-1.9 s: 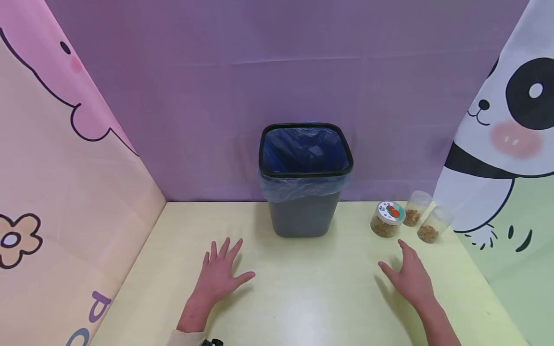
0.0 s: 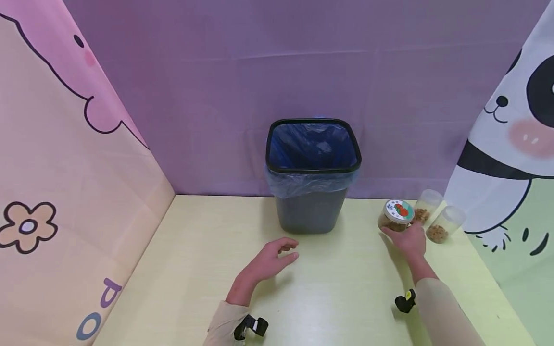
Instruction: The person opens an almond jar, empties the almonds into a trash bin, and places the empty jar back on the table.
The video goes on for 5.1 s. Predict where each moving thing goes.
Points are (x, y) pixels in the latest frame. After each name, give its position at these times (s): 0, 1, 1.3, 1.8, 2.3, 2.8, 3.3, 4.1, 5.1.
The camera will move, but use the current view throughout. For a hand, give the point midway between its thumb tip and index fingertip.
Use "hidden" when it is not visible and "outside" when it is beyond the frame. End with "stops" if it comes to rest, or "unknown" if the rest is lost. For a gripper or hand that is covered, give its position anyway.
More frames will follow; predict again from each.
clear plastic almond jar: (395, 218) (395, 217) (395, 217) (391, 219) (382, 230) (364, 247) (343, 256) (325, 260) (321, 266)
round jar lid with colorful label: (399, 210) (398, 210) (398, 209) (393, 209) (382, 222) (360, 240) (336, 252) (313, 258) (302, 266)
left hand: (290, 247) (298, 255) (297, 257) (296, 265) (290, 268) (289, 259) (290, 254) (297, 254) (301, 265)
right hand: (386, 224) (384, 222) (384, 221) (379, 223) (370, 234) (353, 247) (334, 257) (321, 260) (316, 264)

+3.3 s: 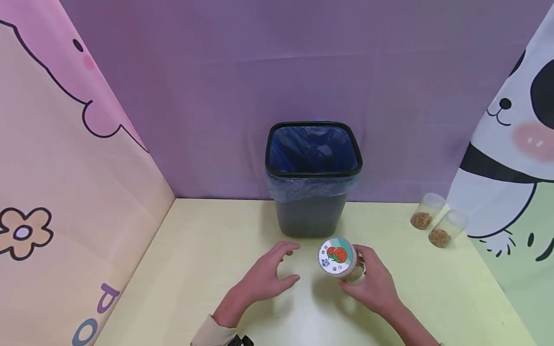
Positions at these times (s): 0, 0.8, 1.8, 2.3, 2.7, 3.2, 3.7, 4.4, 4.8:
clear plastic almond jar: (345, 261) (326, 266) (321, 272) (321, 274) (321, 274) (321, 277) (322, 277) (323, 277) (320, 273)
round jar lid with colorful label: (337, 257) (314, 263) (302, 271) (302, 273) (301, 273) (300, 275) (301, 276) (302, 276) (300, 270)
left hand: (290, 258) (297, 259) (301, 270) (300, 273) (299, 273) (299, 275) (299, 276) (300, 274) (298, 269)
right hand: (335, 261) (321, 264) (317, 269) stops

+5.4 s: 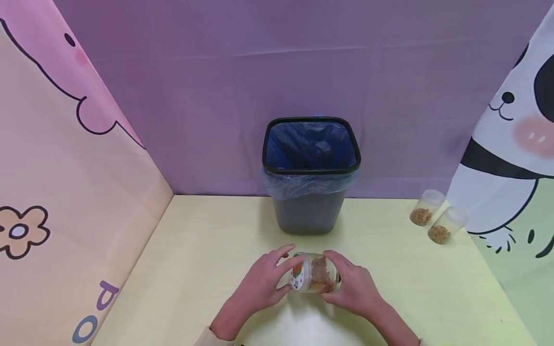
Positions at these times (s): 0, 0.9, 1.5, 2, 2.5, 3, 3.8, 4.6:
clear plastic almond jar: (319, 273) (321, 275) (320, 277) (321, 276) (321, 276) (320, 276) (322, 266) (327, 263)
round jar lid with colorful label: (299, 272) (301, 274) (300, 276) (301, 274) (301, 275) (300, 275) (300, 264) (305, 261)
left hand: (289, 270) (291, 271) (292, 274) (291, 271) (293, 274) (293, 271) (292, 263) (295, 260)
right hand: (313, 271) (316, 273) (316, 275) (316, 274) (316, 274) (316, 275) (317, 265) (322, 260)

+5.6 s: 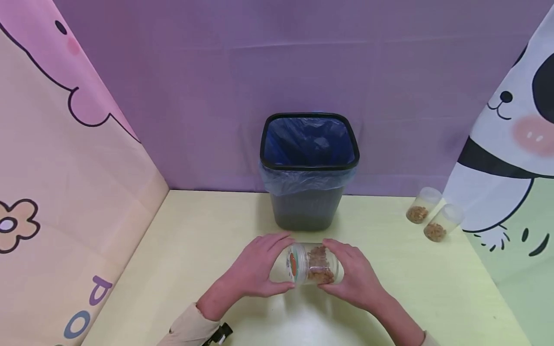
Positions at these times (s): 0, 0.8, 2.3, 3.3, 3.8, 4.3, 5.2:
clear plastic almond jar: (319, 264) (319, 266) (318, 273) (319, 276) (319, 278) (322, 277) (329, 273)
round jar lid with colorful label: (295, 263) (297, 265) (295, 272) (296, 275) (296, 278) (295, 275) (271, 266)
left hand: (286, 260) (287, 263) (288, 268) (290, 273) (291, 276) (287, 273) (269, 263)
right hand: (313, 262) (313, 264) (312, 270) (313, 274) (314, 276) (316, 275) (327, 273)

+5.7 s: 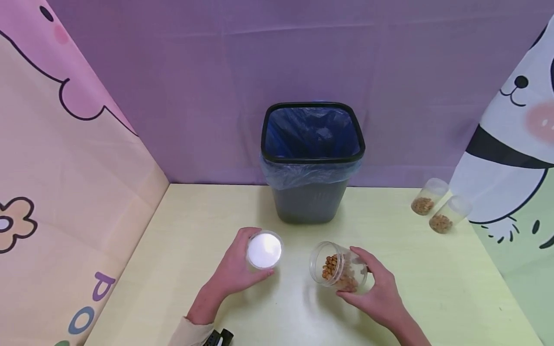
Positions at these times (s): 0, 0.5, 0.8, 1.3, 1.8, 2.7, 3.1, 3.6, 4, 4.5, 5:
clear plastic almond jar: (339, 267) (350, 262) (353, 262) (352, 264) (353, 265) (351, 265) (351, 266) (356, 265) (374, 247) (394, 212) (404, 179)
round jar lid with colorful label: (264, 251) (243, 234) (231, 229) (213, 224) (203, 218) (213, 223) stops
left hand: (260, 249) (239, 232) (227, 228) (209, 222) (199, 217) (208, 222) (208, 223) (205, 218) (204, 198) (219, 165) (242, 139)
right hand: (335, 268) (345, 264) (348, 263) (349, 265) (348, 266) (347, 266) (346, 266) (352, 266) (368, 250) (389, 219) (398, 185)

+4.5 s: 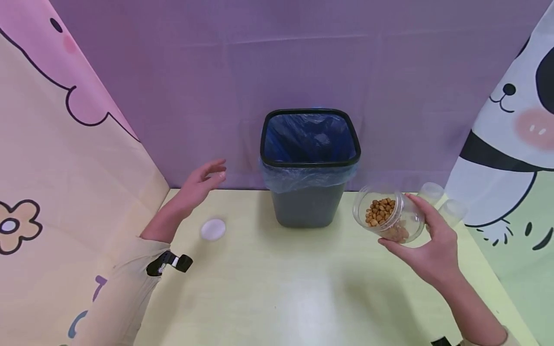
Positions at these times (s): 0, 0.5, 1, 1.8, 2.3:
clear plastic almond jar: (390, 213) (398, 180) (403, 157) (397, 133) (382, 121)
left hand: (219, 168) (242, 144) (253, 138) (262, 137) (260, 137)
right hand: (385, 220) (392, 186) (398, 165) (396, 139) (379, 123)

